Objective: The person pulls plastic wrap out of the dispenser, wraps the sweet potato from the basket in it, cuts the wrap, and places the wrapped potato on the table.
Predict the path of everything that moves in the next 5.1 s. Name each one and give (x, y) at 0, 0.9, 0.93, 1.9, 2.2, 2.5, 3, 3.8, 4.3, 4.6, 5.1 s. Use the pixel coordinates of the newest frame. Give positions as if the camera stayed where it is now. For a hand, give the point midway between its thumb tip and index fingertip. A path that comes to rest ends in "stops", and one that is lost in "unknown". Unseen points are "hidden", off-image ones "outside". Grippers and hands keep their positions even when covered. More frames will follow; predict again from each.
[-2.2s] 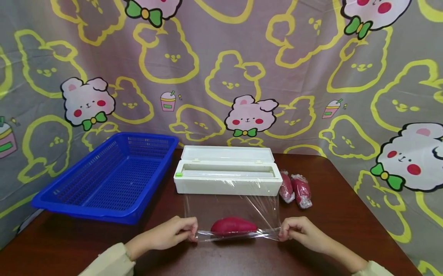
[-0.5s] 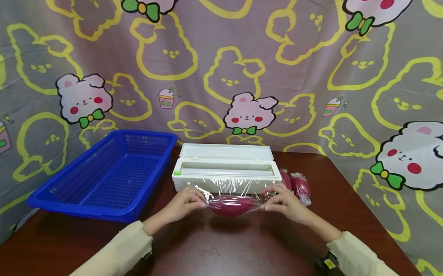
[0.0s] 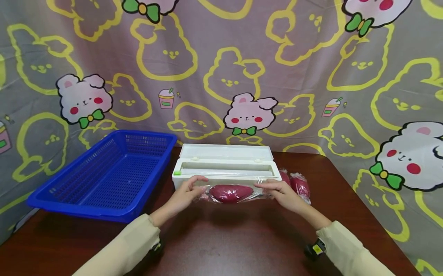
purple sweet potato: (231, 192) (231, 190) (231, 191) (230, 199) (230, 200) (222, 203) stops
clear plastic wrap sheet: (231, 191) (231, 189) (231, 190) (230, 196) (230, 196) (228, 195) (252, 197) stops
left hand: (207, 186) (216, 191) (216, 192) (214, 201) (213, 189) (197, 169) (186, 167) (184, 169) stops
right hand: (259, 189) (249, 189) (249, 190) (246, 199) (246, 201) (246, 199) (247, 192) (226, 184) (200, 168) (190, 166) (179, 171)

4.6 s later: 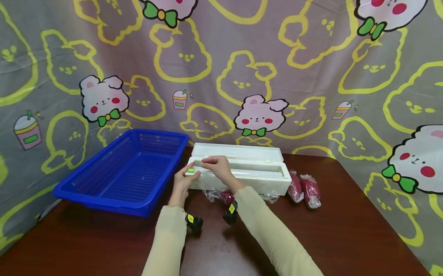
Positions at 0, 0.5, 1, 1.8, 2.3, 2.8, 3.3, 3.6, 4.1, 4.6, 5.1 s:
green slide cutter: (190, 171) (190, 171) (191, 170) hidden hidden hidden (207, 172) (213, 172) (237, 173) (259, 174) (262, 175)
right hand: (202, 164) (191, 169) (192, 171) (194, 171) (193, 171) (197, 172) (207, 172) (214, 173) (237, 175) (258, 175) (264, 176)

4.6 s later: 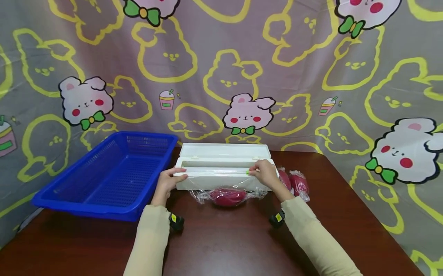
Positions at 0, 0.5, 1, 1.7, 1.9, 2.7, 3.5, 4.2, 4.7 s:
purple sweet potato: (228, 197) (228, 197) (228, 197) (228, 197) (228, 197) (228, 197) (228, 197) (228, 197) (219, 193)
clear plastic wrap sheet: (228, 194) (228, 194) (228, 194) (228, 194) (228, 194) (228, 194) (228, 194) (216, 188) (218, 192)
green slide cutter: (248, 172) (252, 173) (253, 174) (268, 173) (273, 174) (273, 173) hidden hidden (275, 174)
left hand: (185, 173) (185, 174) (185, 173) (185, 173) (184, 173) (189, 172) (179, 164) (197, 177) (207, 193)
right hand: (247, 173) (254, 174) (256, 174) (272, 174) (275, 175) (275, 175) (271, 170) (251, 176) (236, 192)

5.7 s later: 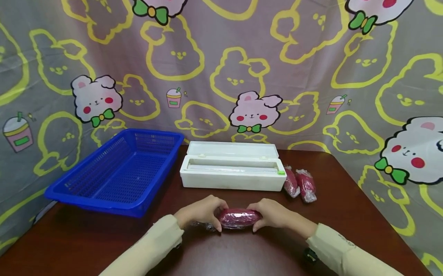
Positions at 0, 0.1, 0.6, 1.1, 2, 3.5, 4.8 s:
purple sweet potato: (238, 218) (242, 223) (246, 231) (246, 227) (249, 222) (250, 206) (291, 208)
clear plastic wrap sheet: (237, 219) (240, 224) (245, 232) (245, 228) (248, 222) (250, 206) (291, 208)
left hand: (225, 222) (226, 227) (229, 235) (228, 234) (228, 223) (243, 208) (246, 209)
right hand: (248, 224) (250, 229) (257, 234) (256, 228) (256, 222) (258, 210) (296, 212)

